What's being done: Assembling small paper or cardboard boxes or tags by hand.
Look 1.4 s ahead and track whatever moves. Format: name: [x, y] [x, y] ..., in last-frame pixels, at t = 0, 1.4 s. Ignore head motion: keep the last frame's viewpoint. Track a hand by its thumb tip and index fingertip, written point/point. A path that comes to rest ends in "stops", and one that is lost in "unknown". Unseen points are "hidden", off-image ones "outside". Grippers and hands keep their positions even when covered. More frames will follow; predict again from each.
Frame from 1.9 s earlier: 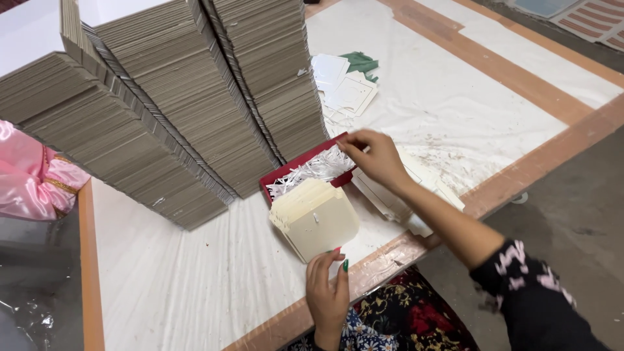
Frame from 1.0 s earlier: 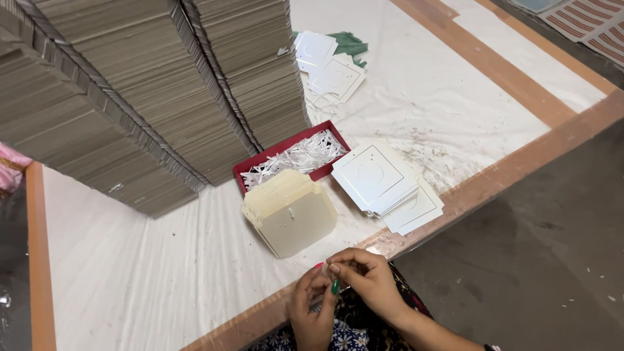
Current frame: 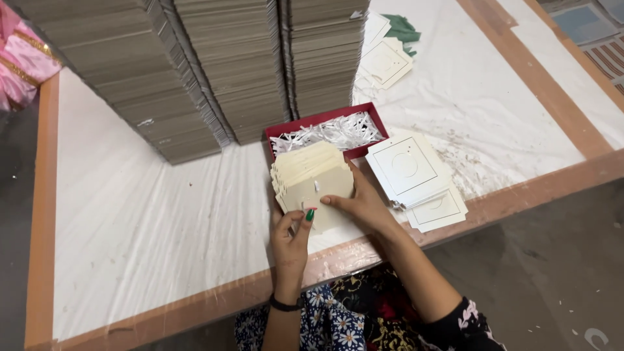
stack of cream cards with ribbon loops: [312, 183] [316, 204]
short white ribbon: [303, 207] [258, 232]
left hand: [310, 218]/[308, 218] [270, 233]/[280, 238]
right hand: [322, 200]/[335, 160] [332, 232]/[333, 204]

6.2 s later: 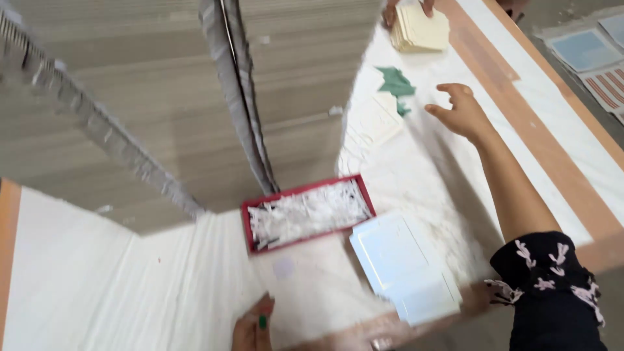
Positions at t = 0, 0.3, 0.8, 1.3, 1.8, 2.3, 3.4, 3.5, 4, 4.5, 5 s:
cream card with notched corners and circle print: [390, 251] [390, 251] [390, 251] [390, 251] [390, 251] [390, 251] [390, 251] [390, 251] [390, 251] [392, 261] outside
short white ribbon: hidden hidden outside [314, 350] outside hidden hidden hidden hidden hidden hidden
left hand: [267, 332]/[267, 324] [268, 338]/[268, 327] outside outside outside outside outside/[256, 336] outside/[254, 335] outside/[247, 334] outside/[255, 339] outside
right hand: [427, 109]/[440, 90] [399, 246]/[402, 216] outside/[288, 348] [316, 347]/[314, 350] [312, 348]/outside outside outside outside [398, 298]/[394, 288] [396, 240]/[397, 241] [315, 346]/[316, 348]

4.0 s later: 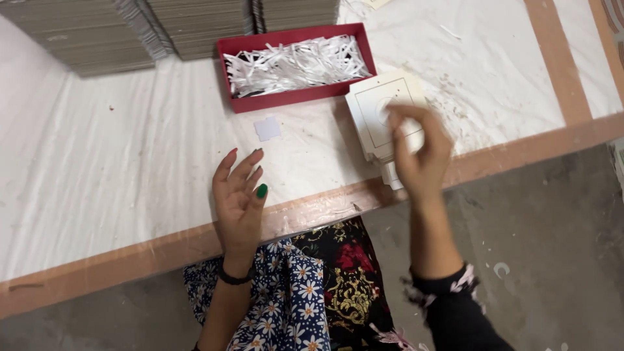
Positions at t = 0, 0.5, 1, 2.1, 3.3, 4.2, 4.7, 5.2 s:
cream card with notched corners and circle print: [384, 112] [385, 115] [324, 210] [312, 191] [336, 229] [336, 233] [332, 234] [324, 248]
short white ribbon: hidden hidden hidden [302, 211] [330, 241] [327, 249] [327, 259] [327, 269]
left hand: [263, 184]/[237, 152] [262, 186]/[244, 159] [315, 219]/[302, 172] [291, 214]/[286, 202] [296, 264]/[292, 250] [299, 266]/[299, 255] [308, 275]/[315, 265] [297, 276]/[292, 274]
right hand: [394, 122]/[393, 111] [400, 72]/[401, 74] [307, 159]/[309, 158] [306, 209]/[308, 204] [334, 242]/[336, 241] [328, 249]/[333, 252] [335, 256]/[338, 257] [331, 273]/[331, 267]

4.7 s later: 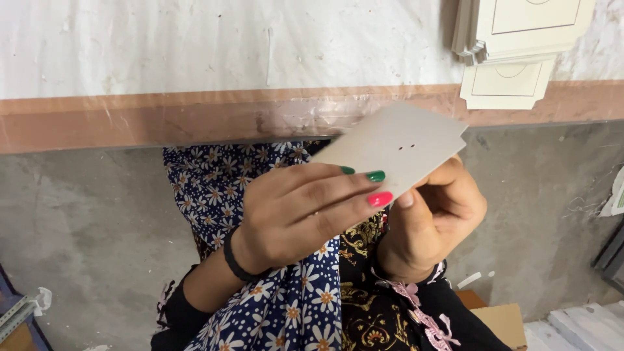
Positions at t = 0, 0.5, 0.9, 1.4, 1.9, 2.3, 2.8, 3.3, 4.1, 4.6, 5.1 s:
cream card with notched corners and circle print: [388, 151] [371, 164] [322, 155] [345, 147] [368, 156] [383, 163] [365, 139] [343, 120] [356, 147] [361, 143] [370, 144]
short white ribbon: [388, 185] [386, 199] [322, 194] [345, 188] [367, 183] [375, 191] [380, 194] [369, 186] [343, 188] stops
left hand: [359, 202]/[380, 191] [338, 196]/[337, 194] [302, 196]/[300, 177] [324, 181]/[315, 170] [329, 182]/[332, 166] [334, 194]/[353, 188] [363, 223]/[376, 211] [350, 216]/[361, 200] [330, 181]/[319, 175] [330, 186]/[319, 179] [343, 196]/[339, 175]
right hand: [402, 184]/[402, 186] [393, 206]/[391, 198] [329, 200]/[341, 187] [335, 190]/[343, 179] [372, 187]/[377, 184] [381, 191]/[388, 189] [389, 198]/[393, 190] [380, 200]/[383, 194] [357, 194]/[359, 186] [356, 195]/[356, 184] [358, 199]/[364, 191]

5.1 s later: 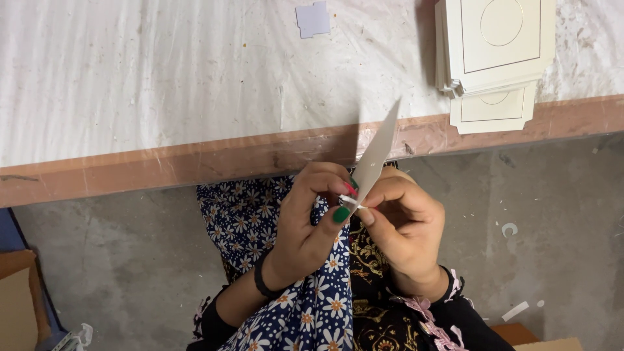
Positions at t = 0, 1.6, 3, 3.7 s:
cream card with notched corners and circle print: [372, 161] hidden [384, 3] [384, 3]
short white ribbon: [349, 201] hidden outside outside
left hand: [345, 209]/[342, 190] [355, 118]/[350, 91] [349, 112]/[340, 79] [345, 115]/[338, 84]

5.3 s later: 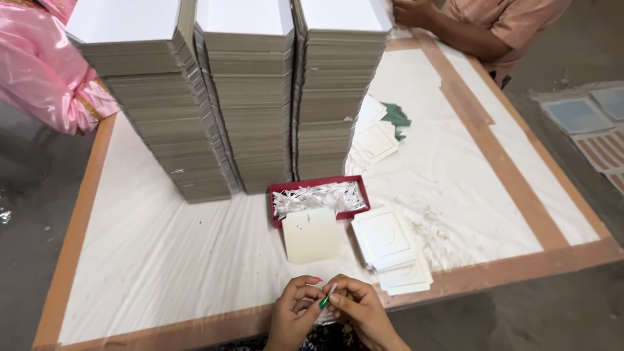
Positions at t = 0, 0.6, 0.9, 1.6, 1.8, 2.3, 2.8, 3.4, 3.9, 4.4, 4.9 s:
short white ribbon: [330, 292] [350, 263] [334, 266] [259, 259] [262, 264] [324, 274] hidden hidden [331, 294] [346, 279] [336, 283]
left hand: [321, 300]/[317, 280] [340, 269]/[344, 257] [320, 270]/[321, 257] [247, 275]/[249, 265] [246, 280]/[257, 273] [319, 294]/[317, 287] [336, 310]/[341, 298] [311, 307]/[316, 295] unknown

